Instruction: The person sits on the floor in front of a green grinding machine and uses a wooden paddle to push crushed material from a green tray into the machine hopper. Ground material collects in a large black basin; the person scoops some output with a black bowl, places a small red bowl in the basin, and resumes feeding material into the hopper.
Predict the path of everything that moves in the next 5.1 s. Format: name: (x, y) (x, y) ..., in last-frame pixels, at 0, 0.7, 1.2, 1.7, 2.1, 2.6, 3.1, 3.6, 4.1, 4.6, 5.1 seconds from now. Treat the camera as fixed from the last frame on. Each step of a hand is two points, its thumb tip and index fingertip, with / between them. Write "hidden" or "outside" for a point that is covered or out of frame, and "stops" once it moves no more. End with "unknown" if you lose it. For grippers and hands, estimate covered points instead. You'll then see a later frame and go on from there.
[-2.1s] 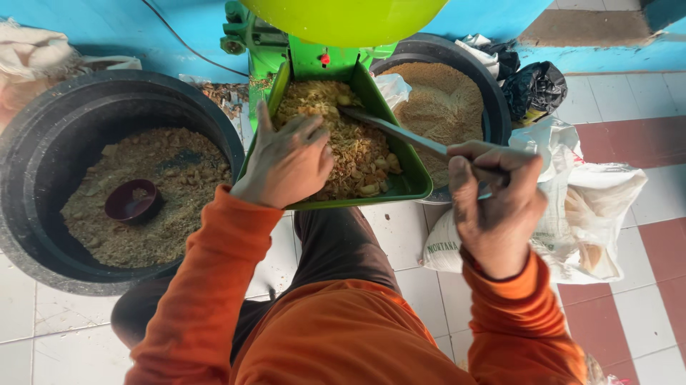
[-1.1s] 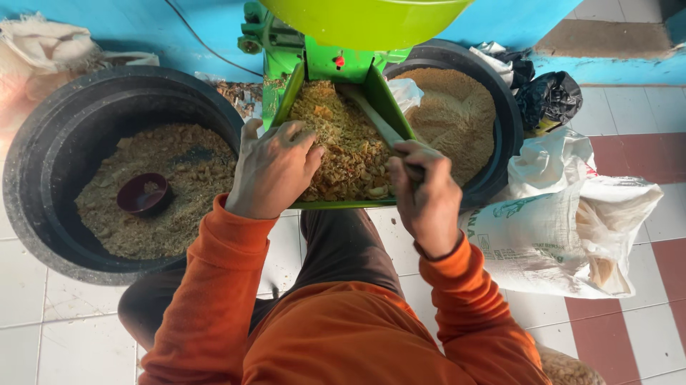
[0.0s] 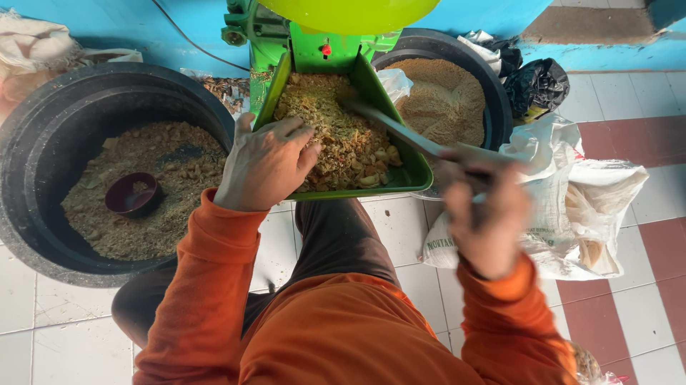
wooden paddle: (413, 138) (360, 130) (459, 154) (383, 127) (381, 129) (354, 113) (367, 116) (465, 153) (385, 134) (381, 127) (349, 117)
left hand: (316, 147)/(308, 137) (307, 143)/(297, 147) (310, 146)/(297, 152) (311, 147)/(300, 145) (314, 147)/(302, 149) (315, 146)/(303, 145) (316, 147)/(305, 147) (317, 152)/(304, 150) stops
right hand: (453, 172)/(478, 165) (378, 160)/(398, 160) (533, 183)/(562, 179) (417, 166)/(438, 167) (402, 158)/(420, 158) (389, 154)/(406, 150) (391, 153)/(406, 149) (547, 164)/(572, 162) (408, 165)/(425, 165) (408, 163)/(427, 161) (374, 158)/(385, 155)

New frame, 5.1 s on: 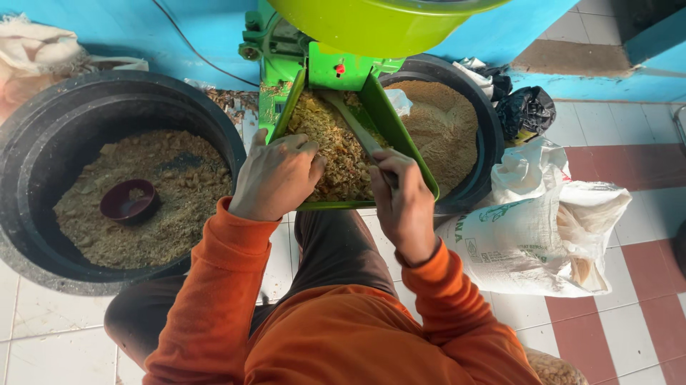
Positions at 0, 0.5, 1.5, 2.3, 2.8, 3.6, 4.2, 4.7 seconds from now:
wooden paddle: (359, 132) (476, 189) (428, 178) (405, 156) (405, 146) (377, 131) (457, 179) (473, 190)
left hand: (320, 161)/(307, 163) (319, 164)/(309, 162) (331, 133)/(332, 132) (260, 118)/(257, 116) outside (61, 309)/(47, 306) (309, 178)/(311, 169) (343, 161)/(343, 160)
right hand: (381, 172)/(393, 169) (540, 204)/(570, 204) (452, 210)/(479, 214) (429, 196)/(454, 198) (425, 168)/(448, 171) (393, 161)/(410, 157) (503, 205)/(536, 206) (519, 212)/(555, 214)

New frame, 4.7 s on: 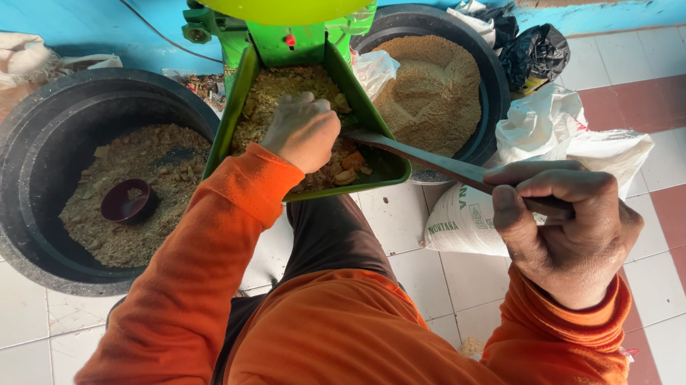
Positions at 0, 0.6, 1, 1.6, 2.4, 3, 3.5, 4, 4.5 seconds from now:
wooden paddle: (445, 165) (421, 155) (456, 161) (385, 139) (366, 114) (349, 113) (376, 125) (348, 113) (360, 115)
left hand: (322, 140)/(322, 139) (305, 127)/(307, 131) (320, 127)/(321, 131) (9, 308)/outside (118, 220)/(89, 212) (267, 160)/(267, 163) (252, 154)/(255, 156) (252, 136)/(258, 137) (285, 113)/(276, 107)
right hand: (497, 186)/(538, 185) (473, 184)/(506, 185) (531, 176)/(561, 180) (408, 169)/(432, 163) (393, 132)/(417, 135) (370, 144)/(384, 143) (419, 160)/(435, 157) (381, 151)/(398, 149) (395, 154)/(412, 152)

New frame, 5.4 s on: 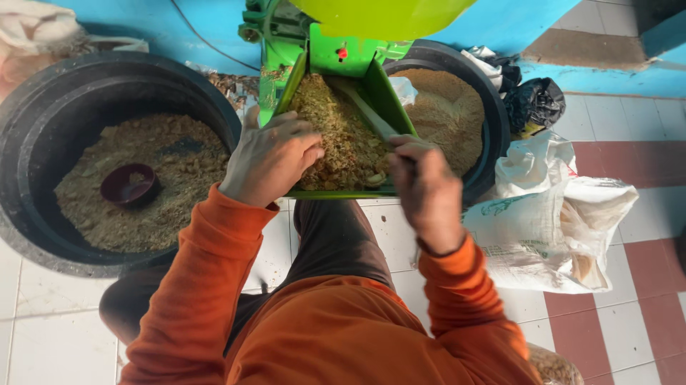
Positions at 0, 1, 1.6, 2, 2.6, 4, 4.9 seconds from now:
wooden paddle: (375, 122) (408, 138) (398, 129) (402, 132) (398, 123) (417, 147) (413, 138)
left hand: (320, 154)/(316, 146) (295, 175)/(292, 168) (282, 157)/(275, 169) (275, 162)/(264, 174) (272, 157)/(261, 169) (304, 154)/(310, 150) (298, 145)/(294, 118)
right hand: (399, 156)/(412, 151) (445, 181)/(462, 174) (431, 168)/(451, 167) (426, 156)/(444, 157) (432, 161)/(445, 158) (451, 183)/(470, 186) (447, 178)/(458, 177)

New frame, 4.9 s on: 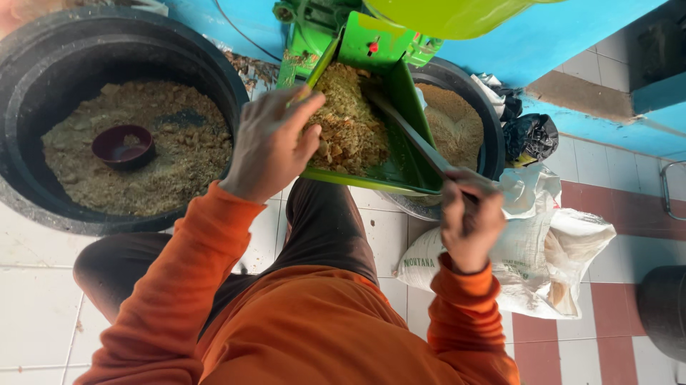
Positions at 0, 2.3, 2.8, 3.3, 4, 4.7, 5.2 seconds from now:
wooden paddle: (420, 144) (403, 147) (403, 147) (403, 147) (443, 144) (405, 134) (396, 120)
right hand: (449, 185)/(461, 186) outside outside (545, 237)/(570, 220) (478, 187)/(494, 182) (425, 162)/(444, 159) (422, 153)/(435, 154)

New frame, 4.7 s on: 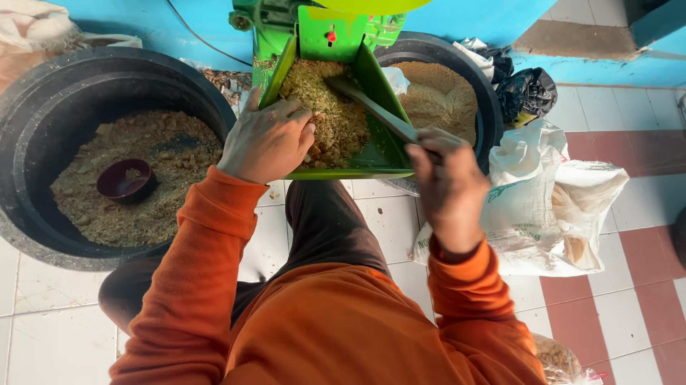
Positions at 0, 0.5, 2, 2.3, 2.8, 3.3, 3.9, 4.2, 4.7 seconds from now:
wooden paddle: (386, 118) (373, 106) (441, 146) (381, 111) (421, 120) (359, 112) (391, 111) (375, 107) (378, 118)
left hand: (310, 126)/(305, 121) (312, 132)/(306, 127) (313, 138)/(311, 133) (312, 136)/(306, 135) (320, 139)/(310, 127) (318, 133)/(304, 118) (316, 116)/(305, 113) (309, 123)/(302, 108) (305, 147)/(301, 130)
right hand: (405, 143)/(423, 136) (399, 134)/(412, 133) (499, 177)/(507, 168) (406, 147)/(416, 144) (472, 141)/(481, 137) (391, 138)/(403, 131) (416, 141)/(429, 139) (400, 142)/(411, 141) (410, 139)/(425, 134)

